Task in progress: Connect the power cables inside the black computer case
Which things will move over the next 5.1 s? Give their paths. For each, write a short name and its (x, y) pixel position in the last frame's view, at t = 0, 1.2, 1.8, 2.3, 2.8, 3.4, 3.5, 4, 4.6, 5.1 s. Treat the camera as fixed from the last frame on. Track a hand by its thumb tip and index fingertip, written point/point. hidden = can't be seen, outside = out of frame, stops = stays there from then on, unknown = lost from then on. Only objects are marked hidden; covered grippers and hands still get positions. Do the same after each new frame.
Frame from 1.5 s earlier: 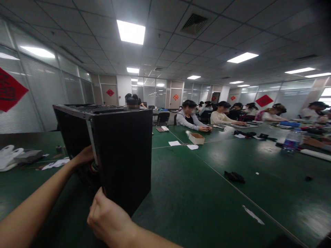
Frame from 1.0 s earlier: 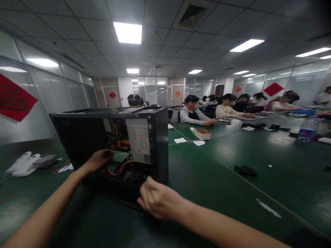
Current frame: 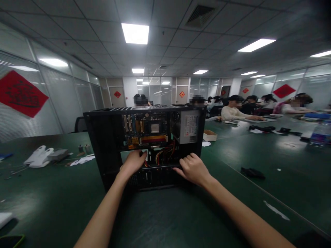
multicolored power cable bundle with connector: (157, 157) (157, 157) (152, 158) (153, 159) (153, 158) (152, 157) (151, 156) (151, 154) (158, 151) (160, 151)
left hand: (147, 151)/(144, 157) (155, 162)/(154, 165) (153, 151)/(152, 152) (154, 156)/(154, 156) (151, 161)/(155, 157) (150, 155)/(155, 147) (151, 150)/(154, 142) (150, 143)/(152, 137) (154, 141)/(153, 136) (157, 140)/(155, 136)
right hand: (175, 166)/(183, 165) (178, 168)/(184, 169) (176, 169)/(183, 169) (177, 170)/(181, 169) (178, 169)/(183, 169) (155, 161)/(157, 145) (149, 153)/(150, 140) (152, 145)/(150, 137) (158, 142)/(154, 137) (161, 142)/(158, 137)

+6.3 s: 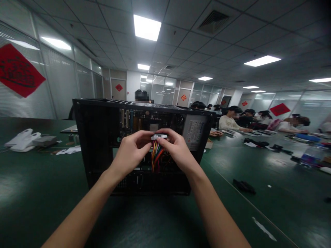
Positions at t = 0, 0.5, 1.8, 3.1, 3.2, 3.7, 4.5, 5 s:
multicolored power cable bundle with connector: (157, 149) (149, 155) (151, 157) (151, 157) (150, 156) stops
left hand: (155, 144)/(156, 135) (146, 146)/(151, 142) unknown
right hand: (156, 139)/(155, 134) (155, 148)/(147, 142) (159, 155)/(157, 152) (158, 156)/(156, 153) (158, 156)/(156, 153) (155, 149)/(151, 148) stops

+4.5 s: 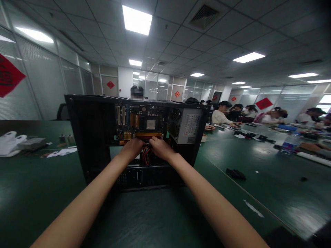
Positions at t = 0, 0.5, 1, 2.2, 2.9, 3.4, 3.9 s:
left hand: (145, 147)/(145, 148) (145, 146)/(146, 147) (145, 146)/(147, 146) (145, 145)/(147, 146) (144, 146)/(146, 146) (138, 149)/(133, 161) (134, 161)/(129, 170)
right hand: (153, 146)/(150, 145) (154, 144)/(151, 144) (156, 146)/(153, 147) (156, 148)/(154, 147) (156, 146)/(154, 148) (163, 167)/(169, 167) (162, 170)/(169, 167)

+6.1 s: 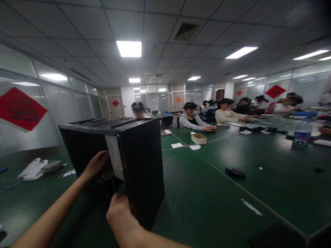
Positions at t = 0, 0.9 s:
black computer case: (116, 165) (123, 155)
right hand: (115, 209)/(118, 205) (152, 170)/(157, 168)

